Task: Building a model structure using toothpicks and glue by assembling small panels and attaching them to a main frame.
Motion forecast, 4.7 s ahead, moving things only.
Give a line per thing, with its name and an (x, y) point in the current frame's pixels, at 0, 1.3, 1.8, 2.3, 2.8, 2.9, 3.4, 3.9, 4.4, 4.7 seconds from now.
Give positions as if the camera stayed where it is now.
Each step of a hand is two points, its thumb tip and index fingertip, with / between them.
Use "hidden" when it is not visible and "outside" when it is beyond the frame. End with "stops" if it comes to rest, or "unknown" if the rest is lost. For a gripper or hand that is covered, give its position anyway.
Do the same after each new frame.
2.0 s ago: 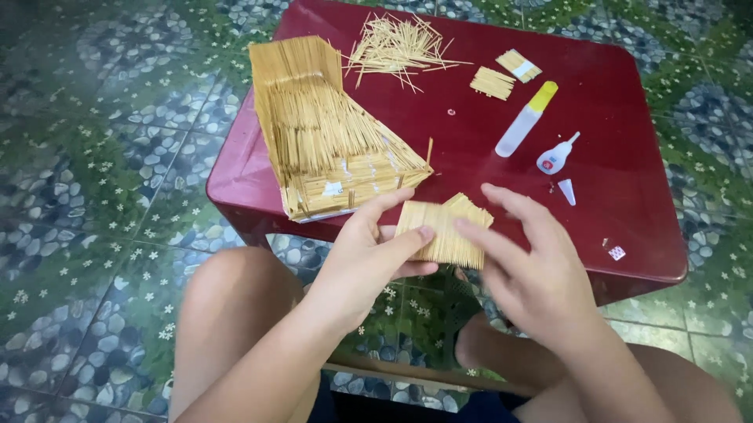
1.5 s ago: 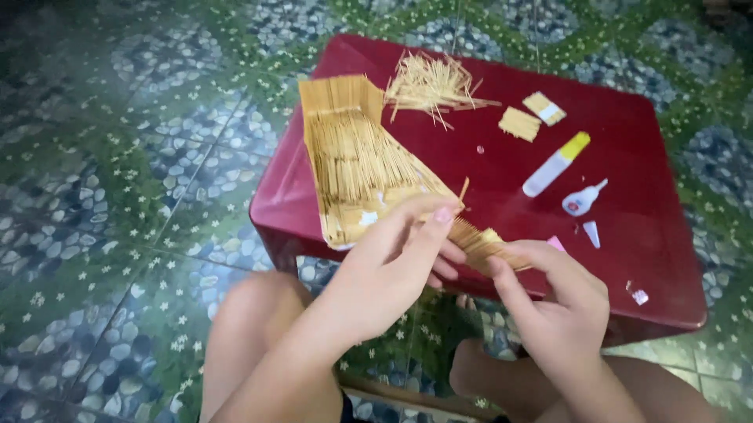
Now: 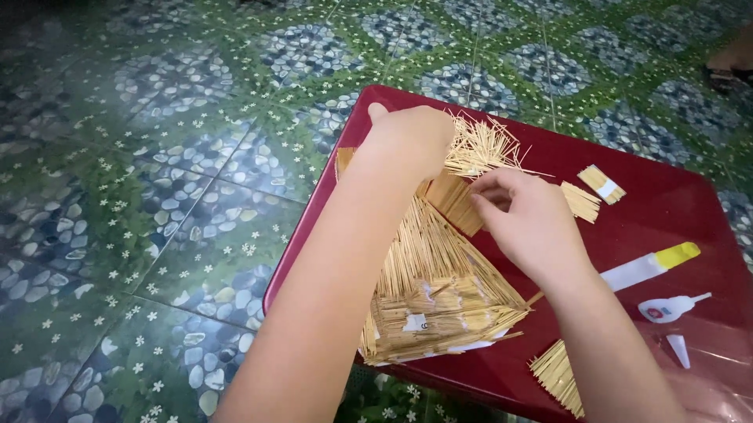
left hand: (425, 155)/(435, 143) (427, 166)/(437, 170) (428, 165)/(436, 167) (414, 162)/(421, 173) (412, 166)/(423, 176) (410, 170)/(426, 179) (411, 172)/(430, 179) (410, 171)/(425, 177) (410, 178)/(436, 183) (411, 184)/(430, 188)
right hand: (479, 204)/(472, 194) (472, 210)/(460, 198) (471, 211)/(461, 196) (467, 220)/(464, 195) (464, 222)/(466, 193) (463, 223)/(465, 194) (463, 225)/(463, 197) (466, 226)/(466, 195) (464, 228)/(465, 194) (459, 227)/(460, 190)

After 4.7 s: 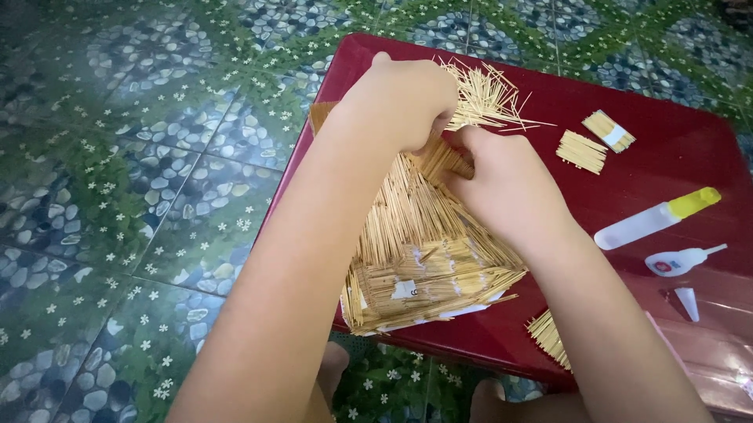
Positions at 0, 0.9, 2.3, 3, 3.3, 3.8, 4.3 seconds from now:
right hand: (451, 184)/(452, 144) (459, 178)/(457, 156) (451, 181)/(452, 161) (443, 183)/(439, 160) (446, 185)/(444, 155) (449, 185)/(454, 177) (450, 185)/(460, 176)

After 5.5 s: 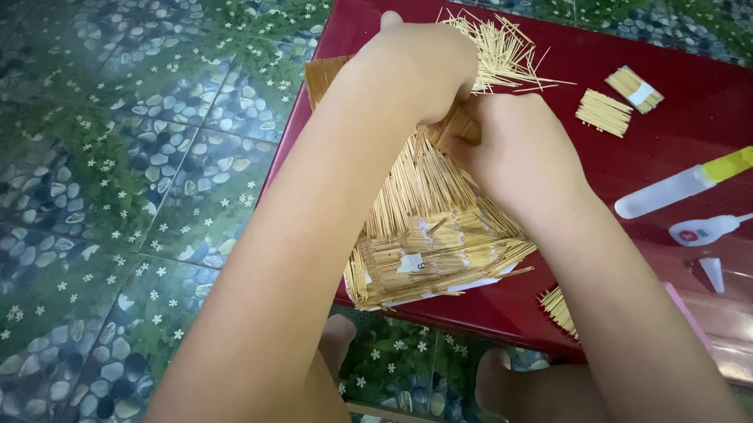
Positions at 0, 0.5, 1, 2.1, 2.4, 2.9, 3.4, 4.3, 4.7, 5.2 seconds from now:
small glued toothpick panel: (455, 123) (452, 122) (451, 121) (445, 121) (449, 122) (451, 117) (528, 93) (413, 250) (400, 269) (401, 282)
left hand: (423, 110)/(444, 111) (405, 95)/(435, 102) (405, 95)/(436, 96) (410, 91)/(433, 89) (419, 83)/(436, 81) (433, 71)/(439, 68) (459, 19)/(447, 18) (382, 285)/(388, 234) (373, 308)/(380, 269) (378, 329)/(378, 312)
right hand: (440, 140)/(456, 134) (467, 153)/(476, 132) (462, 151)/(477, 144) (461, 153)/(466, 127) (462, 156)/(471, 129) (465, 144)/(481, 141) (528, 112)/(544, 129) (447, 275)/(440, 224) (432, 281)/(419, 248) (414, 308)/(403, 283)

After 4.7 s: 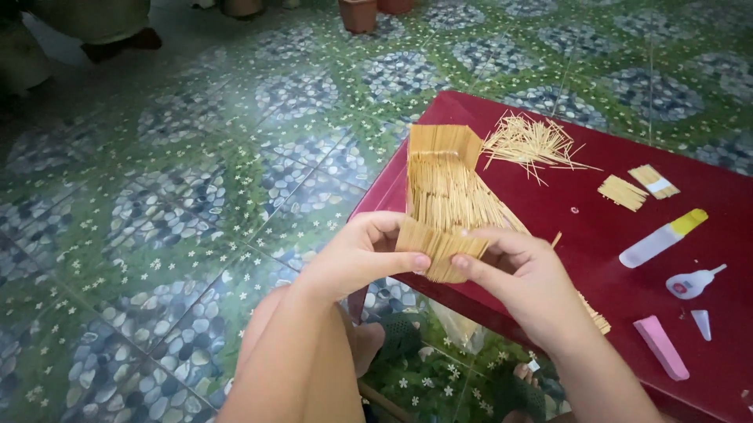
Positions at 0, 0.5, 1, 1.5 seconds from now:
small glued toothpick panel: (440, 250) (439, 258) (424, 308) (397, 301)
left hand: (419, 264)/(428, 245) (419, 275)/(421, 264) (399, 316)/(408, 302) (377, 297)/(387, 291)
right hand: (460, 265)/(456, 246) (445, 284)/(441, 269) (425, 325)/(422, 319) (403, 328)/(396, 315)

